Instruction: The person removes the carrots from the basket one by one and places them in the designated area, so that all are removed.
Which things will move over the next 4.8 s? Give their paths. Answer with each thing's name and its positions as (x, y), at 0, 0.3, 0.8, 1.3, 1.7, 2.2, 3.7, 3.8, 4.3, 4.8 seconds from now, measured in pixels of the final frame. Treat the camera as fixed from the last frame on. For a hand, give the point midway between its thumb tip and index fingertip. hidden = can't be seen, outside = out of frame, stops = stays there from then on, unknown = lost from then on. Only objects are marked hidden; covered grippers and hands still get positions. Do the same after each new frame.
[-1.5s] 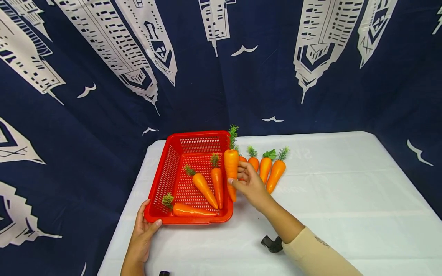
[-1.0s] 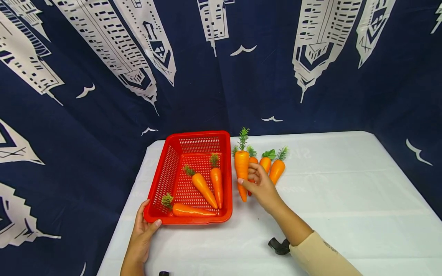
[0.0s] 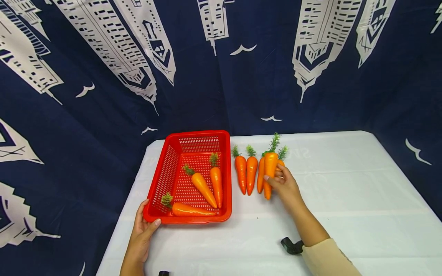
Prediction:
light orange toy carrot: (270, 169) (275, 169) (281, 171) (286, 173) (283, 174) (279, 172) stops
right hand: (275, 169) (280, 169) (288, 171) (292, 173) (291, 172) (285, 170) (286, 169) (287, 168) (283, 165) (272, 166)

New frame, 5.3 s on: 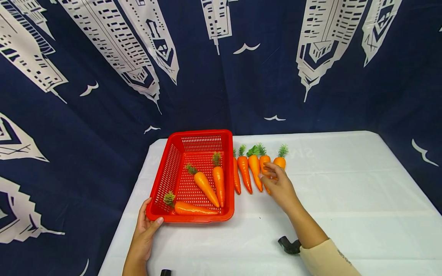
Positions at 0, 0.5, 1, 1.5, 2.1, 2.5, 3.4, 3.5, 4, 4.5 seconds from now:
right hand: (266, 169) (251, 175) (238, 184) (227, 190) (213, 198) (205, 200) (193, 203) (192, 203) stops

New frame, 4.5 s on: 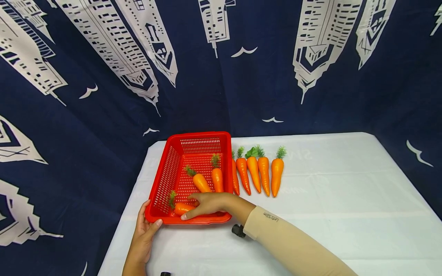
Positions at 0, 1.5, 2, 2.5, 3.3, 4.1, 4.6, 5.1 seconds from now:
dark orange toy carrot: (186, 209) (181, 210) (181, 203) (181, 198) (186, 187) (191, 176) (202, 173) (211, 169)
right hand: (190, 207) (188, 212) (188, 205) (189, 200) (193, 188) (199, 179) (209, 176) (218, 173)

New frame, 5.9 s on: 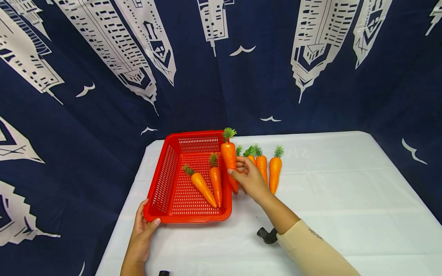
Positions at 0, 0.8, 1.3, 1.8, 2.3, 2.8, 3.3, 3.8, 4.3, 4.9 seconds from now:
dark orange toy carrot: (230, 162) (260, 161) (273, 164) (281, 166) (284, 170) (283, 170) stops
right hand: (235, 164) (264, 164) (277, 165) (286, 168) (288, 171) (290, 172) (291, 173) (295, 168) (290, 164) (282, 164)

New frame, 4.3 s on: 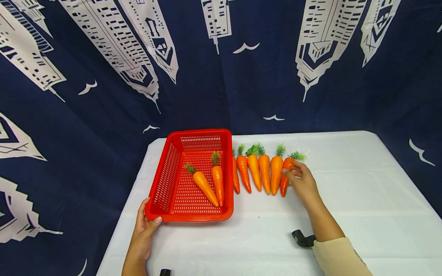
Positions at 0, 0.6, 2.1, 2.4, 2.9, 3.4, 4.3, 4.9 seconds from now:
orange toy carrot: (218, 181) (218, 181) (218, 181) (218, 181) (218, 181) (218, 181) (218, 181) (219, 194)
right hand: (293, 164) (285, 164) (240, 177) (231, 180) (220, 181) (212, 177) (208, 167) (209, 166)

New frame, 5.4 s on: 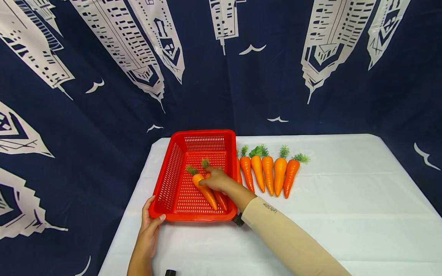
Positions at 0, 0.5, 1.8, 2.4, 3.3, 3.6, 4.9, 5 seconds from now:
orange toy carrot: (215, 189) (214, 192) (207, 196) (205, 194) (205, 184) (208, 179) (230, 172) (233, 172)
right hand: (207, 176) (205, 183) (204, 194) (200, 189) (199, 175) (201, 169) (223, 157) (225, 157)

